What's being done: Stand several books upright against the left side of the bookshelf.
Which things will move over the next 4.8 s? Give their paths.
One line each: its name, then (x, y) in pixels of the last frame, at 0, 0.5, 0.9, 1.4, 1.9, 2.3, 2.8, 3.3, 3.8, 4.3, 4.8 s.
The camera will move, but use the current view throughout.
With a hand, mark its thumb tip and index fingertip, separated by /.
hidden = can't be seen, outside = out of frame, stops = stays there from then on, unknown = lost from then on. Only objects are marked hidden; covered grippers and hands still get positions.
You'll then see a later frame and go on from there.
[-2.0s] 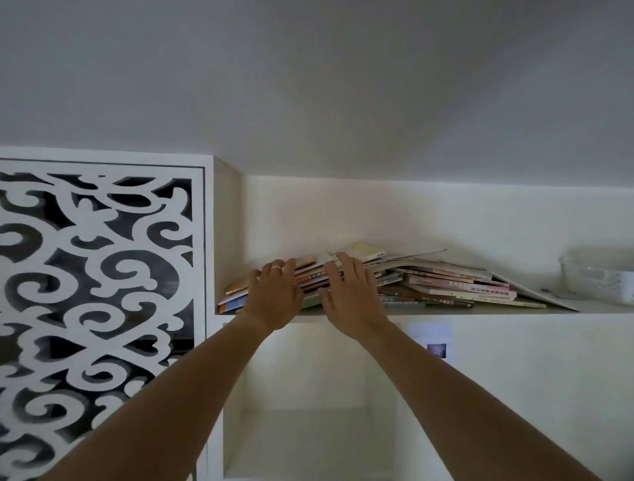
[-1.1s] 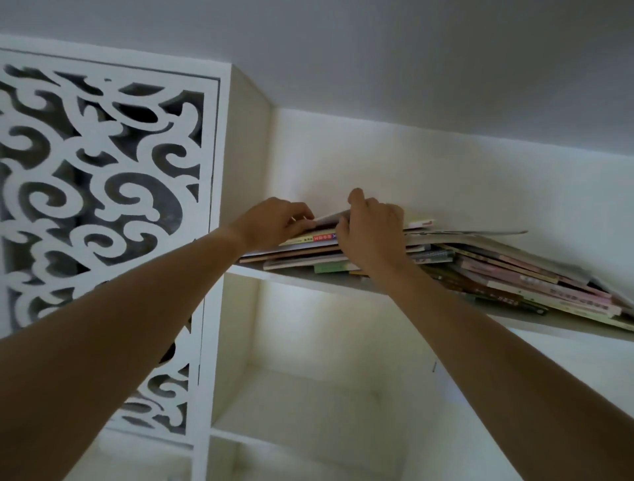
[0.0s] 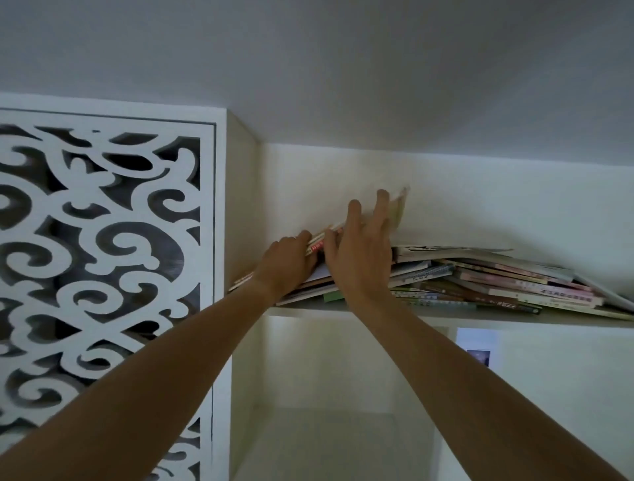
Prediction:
bunch of thin books with yellow cover: (319, 243) (290, 201) (273, 204) (263, 208) (267, 209) (265, 209) (263, 208) (261, 206) (258, 213) (255, 202) (236, 211)
thin white and gray-blue booklet: (446, 249) (446, 249) (446, 249) (446, 249) (433, 248) (380, 239) (340, 257) (330, 182) (275, 201) (271, 203) (257, 203)
white book with calligraphy and dark picture: (315, 276) (315, 276) (315, 276) (315, 276) (315, 276) (315, 276) (315, 276) (315, 276) (315, 276) (315, 276) (295, 256)
left hand: (315, 249)/(307, 247) (279, 228)/(266, 216) (275, 221)/(260, 218) (268, 230)/(251, 211) (267, 233)/(252, 215) (265, 234)/(252, 215) (265, 235)/(252, 215) (265, 231)/(249, 214) (263, 235)/(254, 213) (268, 224)/(251, 197) (286, 253)/(267, 257)
right hand: (334, 231)/(358, 206) (265, 210)/(280, 199) (250, 207)/(277, 193) (271, 257)/(281, 243) (362, 250)/(381, 247) (351, 231)/(348, 232) (350, 255)/(351, 248) (348, 206)/(357, 212) (260, 224)/(260, 214) (264, 286)/(264, 276) (311, 254)/(333, 232)

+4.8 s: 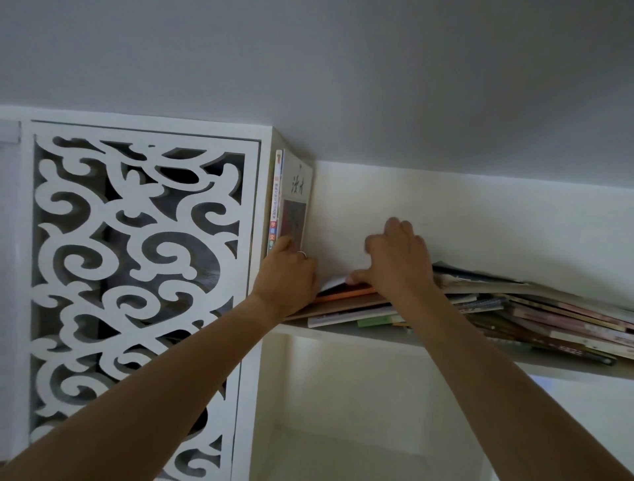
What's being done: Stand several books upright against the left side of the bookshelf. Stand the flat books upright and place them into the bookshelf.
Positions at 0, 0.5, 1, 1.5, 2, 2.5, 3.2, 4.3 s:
thin white and gray-blue booklet: (293, 218) (285, 205) (280, 204) (274, 202) (282, 219) (288, 209) hidden (295, 232)
white book with calligraphy and dark picture: (337, 283) (311, 211) (270, 195) (284, 208) (296, 220) (303, 217) (291, 223) (304, 223)
orange book: (347, 293) (347, 293) (347, 293) (347, 293) (337, 290) (343, 278) (313, 222) (302, 229)
brown kraft-cover notebook: (347, 304) (347, 304) (347, 304) (347, 304) (347, 304) (347, 304) (347, 304) (389, 290)
left hand: (320, 272)/(300, 275) (319, 265)/(305, 239) (293, 269)/(285, 230) (285, 267)/(291, 231) (301, 278)/(293, 257) (325, 286)/(301, 282) (306, 269)/(291, 233) (330, 283)/(326, 280)
right hand: (347, 275)/(371, 253) (301, 247)/(327, 188) (273, 242)/(285, 208) (283, 245)/(281, 228) (347, 297)/(354, 276) (349, 261)/(365, 228) (292, 229)/(301, 204) (334, 283)/(332, 287)

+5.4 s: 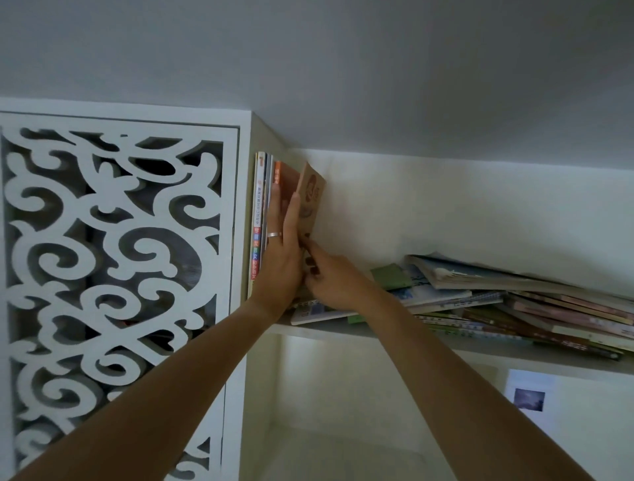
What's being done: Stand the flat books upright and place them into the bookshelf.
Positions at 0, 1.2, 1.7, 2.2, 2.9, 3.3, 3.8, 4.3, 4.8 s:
brown kraft-cover notebook: (307, 218) (293, 220) (292, 219) (286, 170) (287, 170) (286, 169) (292, 215) (285, 172) (288, 218)
green and cream book: (381, 281) (347, 293) (355, 277) (304, 219) (297, 216) (298, 217) (302, 220) (296, 219) (305, 230)
white booklet with blue illustration: (411, 296) (411, 296) (411, 296) (411, 296) (411, 296) (411, 296) (411, 296) (411, 296) (362, 295)
left hand: (295, 232)/(290, 196) (343, 265)/(336, 272) (354, 278)/(327, 284) (287, 227)/(277, 195) (287, 236)/(284, 212) (282, 235)/(281, 216) (278, 234)/(282, 222) (287, 238)/(285, 213) (353, 253)/(360, 238)
right hand: (304, 271)/(297, 229) (353, 268)/(361, 273) (372, 255)/(368, 250) (298, 261)/(296, 225) (279, 280)/(294, 222) (272, 284)/(296, 223) (271, 287)/(295, 223) (271, 298)/(294, 238) (362, 258)/(360, 253)

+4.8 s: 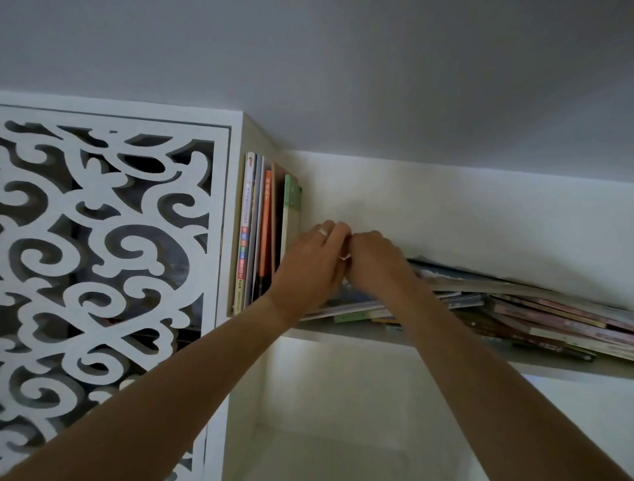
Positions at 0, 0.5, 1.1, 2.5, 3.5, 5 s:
green and cream book: (290, 226) (290, 226) (290, 232) (272, 225) stops
large white and teal history book: (480, 282) (473, 280) (442, 269) (365, 296) (331, 225) (286, 220)
white booklet with blue illustration: (347, 296) (380, 295) (380, 295) (380, 295) (380, 295) (379, 287)
left hand: (339, 254)/(347, 239) (368, 265)/(338, 236) (309, 265)/(296, 238) (354, 277)/(328, 274) (298, 238)/(284, 242) (298, 294)/(276, 278)
right hand: (348, 259)/(347, 255) (388, 279)/(420, 272) (368, 249)/(381, 250) (370, 277)/(376, 277) (333, 238)/(335, 193) (327, 281)/(322, 282)

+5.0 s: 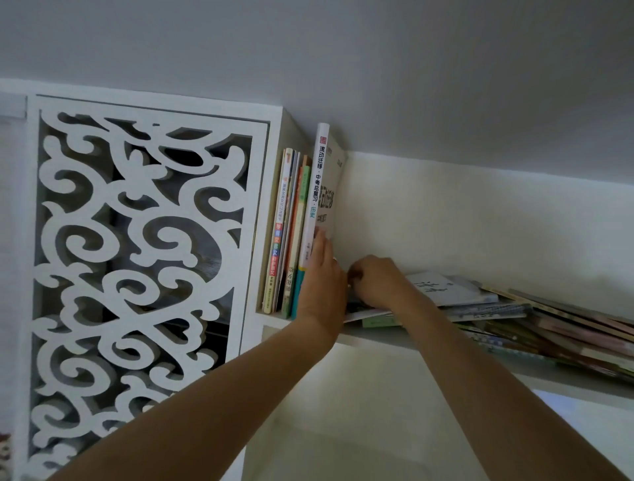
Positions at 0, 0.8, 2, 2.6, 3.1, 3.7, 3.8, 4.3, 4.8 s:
bunch of thin books with yellow cover: (276, 233) (276, 233) (276, 233) (276, 233) (276, 233) (315, 248) (312, 245) (300, 238) (296, 211)
white book with calligraphy and dark picture: (288, 228) (288, 228) (288, 228) (288, 228) (288, 228) (331, 245) (328, 243) (335, 199) (304, 197)
orange book: (296, 223) (296, 223) (296, 223) (296, 223) (296, 223) (345, 238) (342, 236) (344, 201) (311, 199)
brown kraft-cover notebook: (303, 213) (303, 213) (303, 213) (303, 213) (303, 213) (329, 202) (334, 200) (356, 190) hidden
green and cream book: (297, 238) (297, 238) (297, 238) (297, 238) (297, 238) (347, 247) (344, 244) (355, 210) (316, 204)
large white and teal history book: (317, 218) (319, 219) (310, 201) (310, 217) (328, 208) (354, 238) (350, 235) (358, 225) (327, 211)
white booklet with blue illustration: (416, 293) (403, 289) (332, 202) (334, 211) (354, 224) (389, 212) (385, 204) hidden hidden
white tongue-diagnosis book: (466, 311) (466, 311) (466, 311) (433, 298) (403, 295) (406, 222) (391, 231) (379, 218) (344, 220)
left hand: (326, 294)/(305, 276) (386, 300)/(372, 294) (329, 262)/(327, 226) (344, 278)/(337, 251) (393, 295)/(389, 282) (382, 267)/(382, 231) (379, 263)/(385, 233) (350, 255)/(340, 243) (335, 243)/(286, 211)
right hand: (356, 282)/(351, 283) (483, 243)/(491, 230) (323, 254)/(320, 231) (376, 279)/(372, 282) (459, 258)/(451, 258) (396, 209)/(399, 215) (383, 203)/(388, 206) (327, 228)/(344, 208) (291, 228)/(336, 178)

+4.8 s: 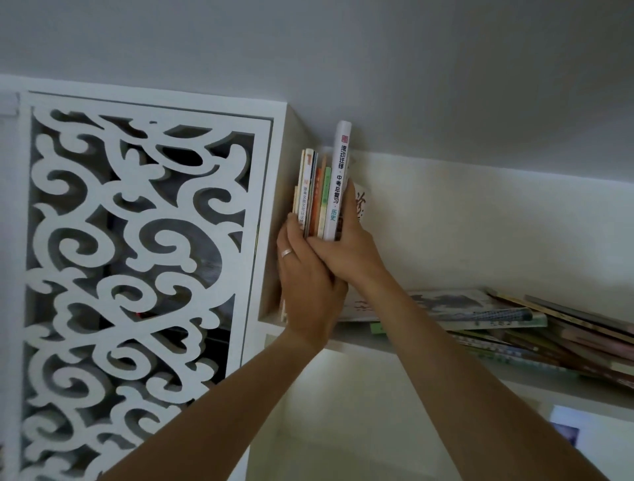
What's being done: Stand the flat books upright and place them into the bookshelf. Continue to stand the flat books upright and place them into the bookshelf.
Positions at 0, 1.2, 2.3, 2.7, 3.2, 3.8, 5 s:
bunch of thin books with yellow cover: (301, 213) (296, 218) (298, 239) stops
white book with calligraphy and dark picture: (311, 198) (310, 204) (307, 238) stops
orange book: (318, 200) (314, 209) (311, 234) (311, 234) (311, 234) (311, 234) hidden
large white and teal history book: (334, 213) (319, 218) (324, 229) stops
white booklet with blue illustration: hidden (333, 218) (334, 237) stops
white tongue-diagnosis book: (354, 223) (361, 237) (373, 249) (373, 249) (373, 249) hidden hidden
gray spiral notebook: (441, 305) (441, 305) (488, 297) (385, 230) (351, 231) (356, 244) (356, 244)
thick white book with green end: (458, 323) (458, 323) (458, 323) (460, 314) (448, 315) (460, 314) (444, 317)
left hand: (343, 247)/(292, 213) (332, 250)/(303, 229) (435, 299)/(421, 303) (377, 253)/(360, 237) (357, 291)/(355, 267) (494, 321)/(484, 286) (556, 315)/(534, 303)
right hand: (297, 232)/(344, 179) (327, 251)/(348, 220) (554, 261)/(540, 281) (504, 293)/(498, 288) (501, 295)/(505, 299) (511, 297)/(509, 294) outside

